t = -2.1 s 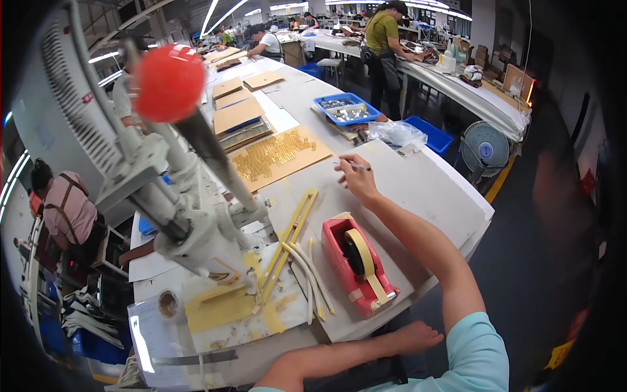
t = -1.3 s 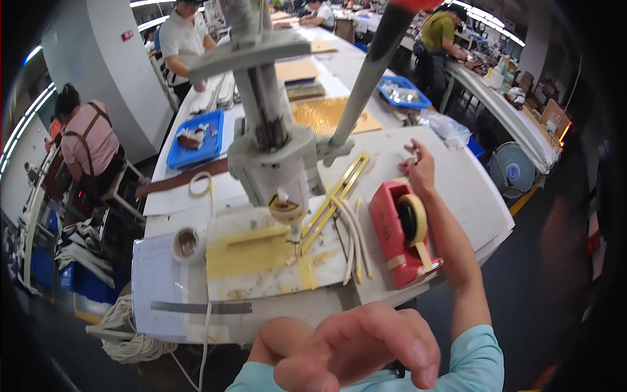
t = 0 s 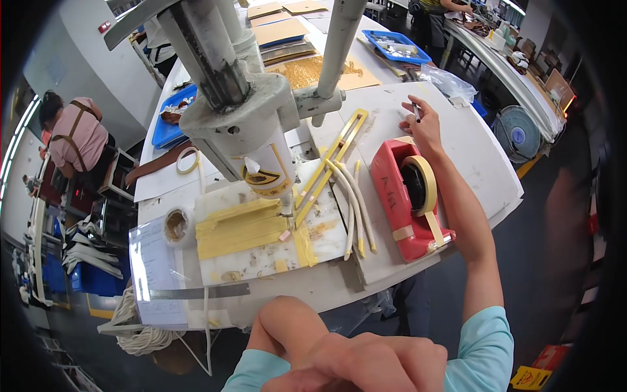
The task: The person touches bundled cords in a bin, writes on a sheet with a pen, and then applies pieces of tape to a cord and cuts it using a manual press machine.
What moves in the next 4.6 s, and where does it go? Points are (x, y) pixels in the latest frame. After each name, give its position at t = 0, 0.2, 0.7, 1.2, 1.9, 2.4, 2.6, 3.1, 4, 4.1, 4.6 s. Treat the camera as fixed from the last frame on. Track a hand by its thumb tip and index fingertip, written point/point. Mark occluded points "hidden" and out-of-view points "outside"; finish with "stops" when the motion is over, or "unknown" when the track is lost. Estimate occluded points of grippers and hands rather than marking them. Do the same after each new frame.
pen with black cap: (416, 113) (416, 113) (416, 113) (415, 113) (414, 114) (414, 114) (408, 114) hidden hidden hidden (403, 113)

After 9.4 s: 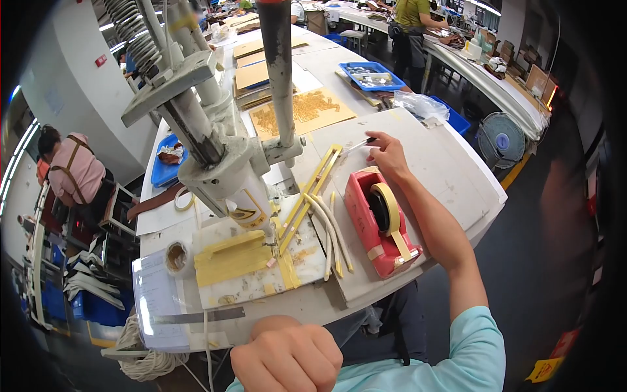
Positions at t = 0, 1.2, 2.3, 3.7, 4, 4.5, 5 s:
pen with black cap: (361, 144) hidden (337, 160) stops
red tape dispenser: (379, 221) (379, 221) (379, 221) (379, 221) (460, 194) (458, 185) (458, 185)
long white cord: (206, 320) (206, 320) (204, 308) (129, 301) (127, 332) (285, 313) (273, 321)
left hand: outside (403, 361)/(389, 371) (206, 320)/(195, 311) (145, 333)/(145, 320) (148, 345)/(161, 329) (260, 347)/(258, 336) (241, 346)/(237, 338)
right hand: (374, 151)/(365, 134) (362, 158)/(356, 149) (421, 202)/(424, 178) (385, 246)/(392, 227) (468, 218)/(514, 213) (463, 223)/(499, 206) (326, 313)/(321, 309)

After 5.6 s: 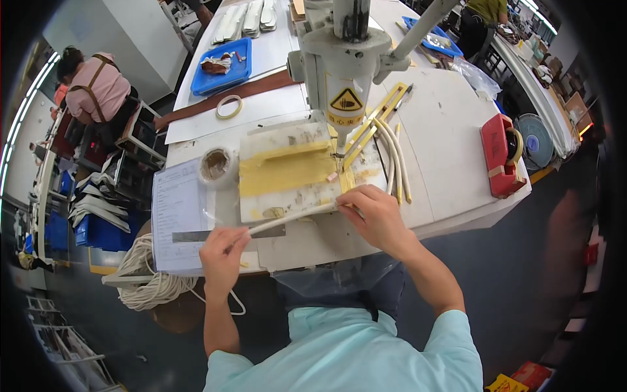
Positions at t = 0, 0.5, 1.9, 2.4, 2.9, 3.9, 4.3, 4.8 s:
long white cord: (279, 221) (277, 208) (408, 296) (402, 266) (410, 249) (409, 277) (415, 279) (411, 293)
strip of yellow masking tape: hidden hidden hidden (520, 183) (473, 255) (390, 285) (398, 283) (401, 301)
left hand: (246, 237)/(244, 229) (240, 220)/(244, 211) (377, 309)/(379, 311) (376, 290)/(378, 290) (383, 267)/(387, 265) (389, 279)/(387, 274) (393, 293)/(389, 287) (396, 306)/(395, 326)
right hand: (345, 207)/(344, 201) (341, 203)/(340, 197) (518, 172)/(512, 176) (523, 190)/(514, 193) (478, 254)/(473, 256) (395, 288)/(396, 282) (404, 278)/(394, 273) (401, 287)/(397, 278)

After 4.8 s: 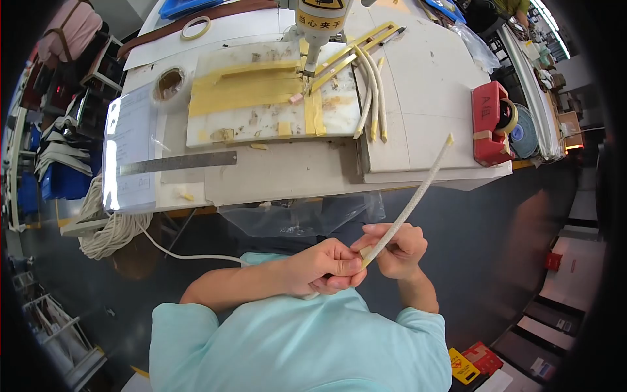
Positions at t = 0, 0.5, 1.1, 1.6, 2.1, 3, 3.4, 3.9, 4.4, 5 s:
long white cord: (378, 248) (381, 230) (367, 222) (325, 131) (293, 105) (280, 96) (281, 98) (285, 94) (293, 93) (298, 89)
strip of yellow masking tape: (365, 256) (364, 237) (351, 237) (325, 131) (295, 103) (302, 86) (301, 86) (300, 86) (298, 89) (303, 86)
bunch of short white cord pieces: (373, 94) (373, 94) (373, 94) (373, 94) (407, 107) (417, 95) stops
left hand: (360, 261)/(356, 286) (336, 241)/(347, 222) (338, 242)/(340, 262) (272, 176)/(272, 161) (248, 148)/(251, 139) (249, 119)/(253, 108) (248, 118)/(250, 107) (251, 118)/(260, 102) (257, 119)/(277, 97) (265, 116)/(284, 97)
right hand: (366, 239)/(363, 227) (366, 255)/(366, 224) (369, 227)/(361, 219) (379, 92)/(371, 81) (402, 90)/(400, 73) (348, 73)/(348, 61) (350, 77)/(350, 56) (350, 73)/(350, 59) (350, 78)/(351, 54) (352, 73)/(352, 59)

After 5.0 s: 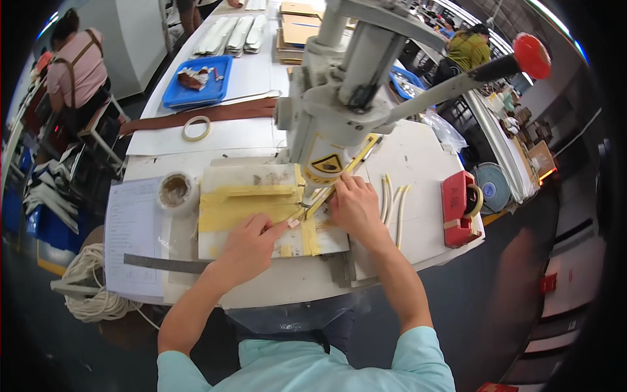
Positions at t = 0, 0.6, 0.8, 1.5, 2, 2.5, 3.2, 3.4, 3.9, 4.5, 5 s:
long white cord: (296, 216) (298, 214) (298, 215) (295, 218) (264, 272) (287, 304) (280, 306) (248, 323) (253, 345) (267, 339) (271, 332)
press lever with red knob: (457, 86) (457, 86) (457, 86) (432, 186) (423, 70) stops
short white cord with taped tips: hidden hidden hidden hidden (356, 200) (360, 173) (357, 181) (340, 251) (314, 364) (326, 369) (324, 365)
left hand: (270, 241)/(286, 225) (270, 241)/(286, 226) (271, 242)/(286, 227) (273, 241)/(286, 227) (262, 280)/(264, 263) (294, 305)/(289, 298) (291, 309)/(285, 301) (272, 320)/(264, 306) (281, 346)/(287, 333) (289, 348)/(299, 342) (286, 345)/(293, 338)
right hand: (339, 196)/(340, 183) (340, 197)/(340, 175) (389, 160)/(380, 142) (513, 276)/(473, 260) (388, 171)/(395, 150) (322, 210)/(312, 202) (328, 213)/(322, 209) (330, 246)/(320, 244) (304, 354)/(306, 341) (307, 353)/(301, 344) (307, 349)/(300, 340)

